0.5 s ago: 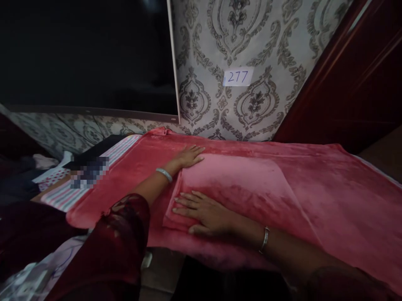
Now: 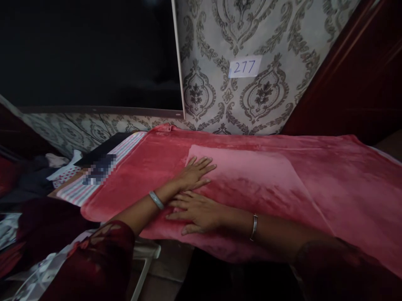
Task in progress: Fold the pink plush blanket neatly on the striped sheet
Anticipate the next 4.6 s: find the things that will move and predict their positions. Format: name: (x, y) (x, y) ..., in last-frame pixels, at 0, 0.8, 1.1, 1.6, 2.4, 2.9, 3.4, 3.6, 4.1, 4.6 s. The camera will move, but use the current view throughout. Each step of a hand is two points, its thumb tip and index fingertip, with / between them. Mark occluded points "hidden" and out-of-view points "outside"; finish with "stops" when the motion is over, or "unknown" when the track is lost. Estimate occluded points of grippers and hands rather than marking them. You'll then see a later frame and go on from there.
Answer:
left hand: (210, 181)/(216, 166) (208, 165)/(206, 150) (236, 231)/(241, 204) (247, 244)/(254, 221) (284, 251)/(287, 223) (221, 198)/(214, 178) (204, 206)/(197, 185) (184, 195)/(178, 183) (189, 185)/(181, 177) (183, 198)/(178, 174)
right hand: (179, 237)/(165, 219) (183, 243)/(170, 223) (254, 209)/(233, 196) (236, 181)/(229, 167) (263, 194)/(253, 180) (271, 204)/(263, 185) (296, 228)/(285, 202) (328, 226)/(308, 204) (304, 205)/(301, 189) (329, 235)/(310, 199)

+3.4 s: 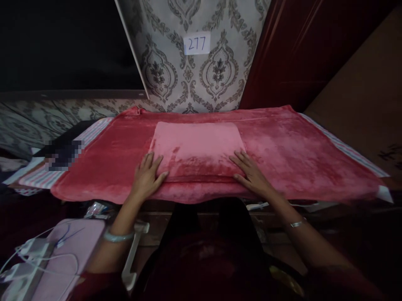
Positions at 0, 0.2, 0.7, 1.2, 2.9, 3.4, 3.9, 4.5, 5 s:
folded pink plush blanket: (198, 150) (198, 150) (198, 151) (197, 150) (205, 147) (205, 156) stops
left hand: (167, 170)/(162, 157) (149, 164)/(146, 158) (154, 157)/(149, 154) (146, 165)/(144, 149) (155, 108)/(153, 109) (173, 127)/(169, 132) (170, 121)/(168, 122) (205, 137)/(210, 133) (209, 140)/(210, 135)
right hand: (233, 172)/(229, 158) (251, 166)/(244, 156) (241, 158)/(244, 148) (253, 172)/(245, 152) (246, 107)/(242, 114) (234, 128)/(236, 132) unknown

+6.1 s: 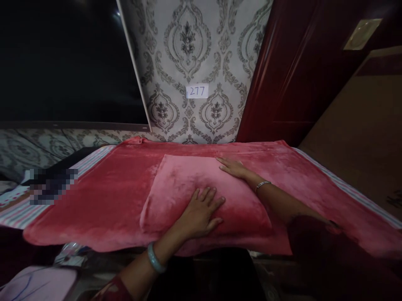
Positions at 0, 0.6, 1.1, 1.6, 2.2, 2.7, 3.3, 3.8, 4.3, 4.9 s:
left hand: (220, 222)/(223, 200) (206, 233)/(210, 210) (208, 236)/(211, 210) (174, 220)/(176, 204) (175, 225)/(177, 206) (176, 223)/(176, 205) (155, 199)/(159, 192) (161, 188)/(167, 184) (162, 186)/(164, 189) (163, 189)/(166, 193)
right hand: (218, 167)/(215, 159) (190, 176)/(185, 165) (191, 173)/(188, 164) (165, 200)/(155, 193) (169, 169)/(165, 165) (173, 166)/(169, 159) (184, 205)/(179, 193) (175, 214)/(169, 202) stops

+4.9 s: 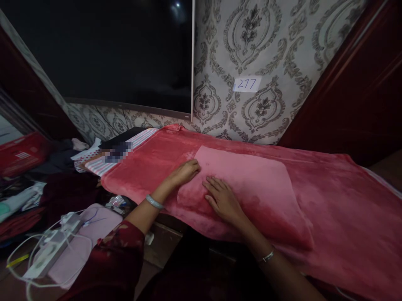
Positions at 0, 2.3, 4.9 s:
folded pink plush blanket: (245, 191) (238, 175) (231, 178)
left hand: (197, 171)/(199, 175) (210, 139)/(209, 136) (185, 173)/(182, 166)
right hand: (208, 195)/(202, 184) (287, 158)/(285, 157) (292, 204)/(287, 193)

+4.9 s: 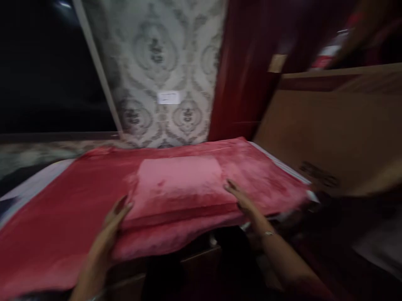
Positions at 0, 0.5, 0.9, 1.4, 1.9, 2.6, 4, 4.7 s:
folded pink plush blanket: (181, 186) (182, 178) (185, 185) (180, 167) (183, 186) stops
right hand: (226, 186)/(223, 180) (230, 179)/(227, 171) (222, 180)/(218, 170) (220, 161)/(221, 146) (220, 182)/(221, 174) (196, 160)/(198, 152) (208, 192)/(206, 180) (196, 213)/(189, 197)

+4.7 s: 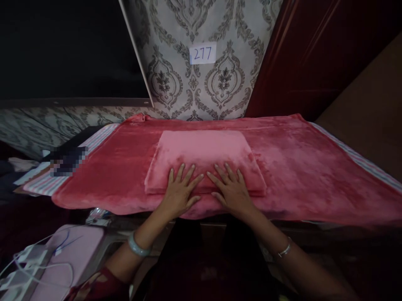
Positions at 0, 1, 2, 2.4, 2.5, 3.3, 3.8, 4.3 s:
left hand: (198, 195)/(202, 174) (172, 176)/(176, 165) (174, 135)/(172, 134) (170, 134)/(169, 133) (170, 134)/(168, 132) (176, 138)/(171, 135) (170, 166)/(170, 154) (182, 182)/(196, 171)
right hand: (213, 190)/(208, 172) (234, 177)/(231, 165) (222, 135)/(221, 134) (221, 134)/(221, 134) (221, 133)/(222, 132) (232, 152)/(233, 144) (236, 153)/(237, 145) (221, 185)/(213, 170)

